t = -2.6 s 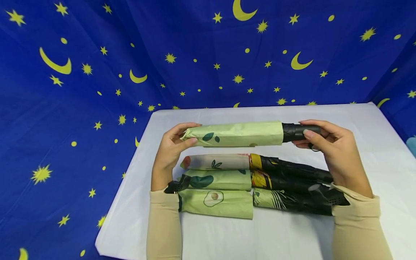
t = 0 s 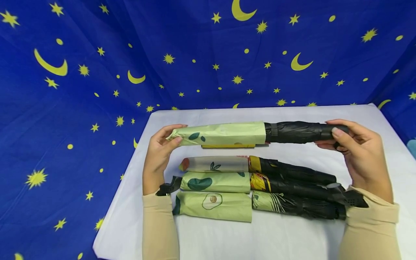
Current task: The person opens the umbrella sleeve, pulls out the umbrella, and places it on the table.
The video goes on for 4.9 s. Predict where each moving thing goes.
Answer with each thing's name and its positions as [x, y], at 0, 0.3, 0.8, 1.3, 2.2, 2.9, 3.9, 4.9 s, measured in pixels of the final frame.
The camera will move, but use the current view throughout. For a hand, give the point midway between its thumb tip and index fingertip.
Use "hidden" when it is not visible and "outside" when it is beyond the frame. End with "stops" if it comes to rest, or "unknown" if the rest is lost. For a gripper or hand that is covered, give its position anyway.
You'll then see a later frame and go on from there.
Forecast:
light green leaf-print umbrella sleeve: [218, 134] [216, 134] [213, 134] [207, 134] [206, 144] [217, 149] stops
black folded umbrella with pink tip: [299, 132] [299, 132] [300, 132] [300, 132] [283, 148] [287, 151] stops
yellow orange-print umbrella sleeve: [229, 146] [229, 146] [229, 146] [229, 146] [229, 146] [229, 146] [231, 124] [247, 104]
black folded umbrella with green tip: hidden hidden hidden hidden [263, 139] [263, 139] [266, 130] [291, 130]
left hand: [180, 132] [178, 132] [175, 132] [171, 131] [181, 139] [193, 134] [202, 118] [199, 125]
right hand: [330, 127] [331, 126] [335, 126] [340, 125] [323, 142] [307, 142] [272, 128] [287, 127]

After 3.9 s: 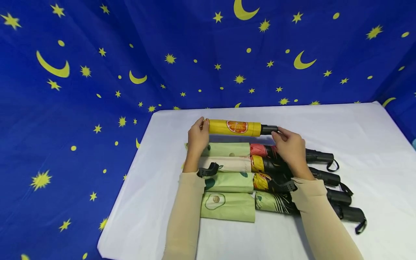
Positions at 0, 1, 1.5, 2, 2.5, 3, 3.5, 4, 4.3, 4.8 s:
yellow orange-print umbrella sleeve: [234, 128] [255, 117] [243, 129] [245, 130] [242, 129] [236, 128] [241, 128] [235, 127] [234, 127] [229, 127]
black folded umbrella with green tip: [268, 130] [294, 130] [295, 133] [299, 133] [298, 132] [298, 131] [305, 130] stops
left hand: [204, 118] [201, 126] [205, 128] [206, 130] [205, 130] [202, 128] [195, 125] [190, 124] [190, 125] [185, 123]
right hand: [275, 128] [290, 127] [286, 133] [293, 131] [297, 130] [304, 129] [313, 128] [320, 127] [322, 127] [329, 126]

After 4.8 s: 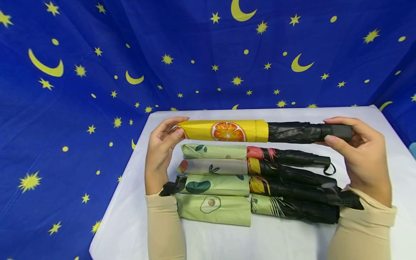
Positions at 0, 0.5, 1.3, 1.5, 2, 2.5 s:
yellow orange-print umbrella sleeve: [222, 131] [219, 131] [214, 130] [212, 129] [209, 128] hidden
black folded umbrella with green tip: [302, 132] [303, 133] [306, 132] [307, 131] [313, 132] [296, 136]
left hand: [181, 125] [178, 124] [172, 124] [170, 123] [168, 122] unknown
right hand: [326, 129] [329, 129] [339, 129] [342, 129] [354, 129] [325, 134]

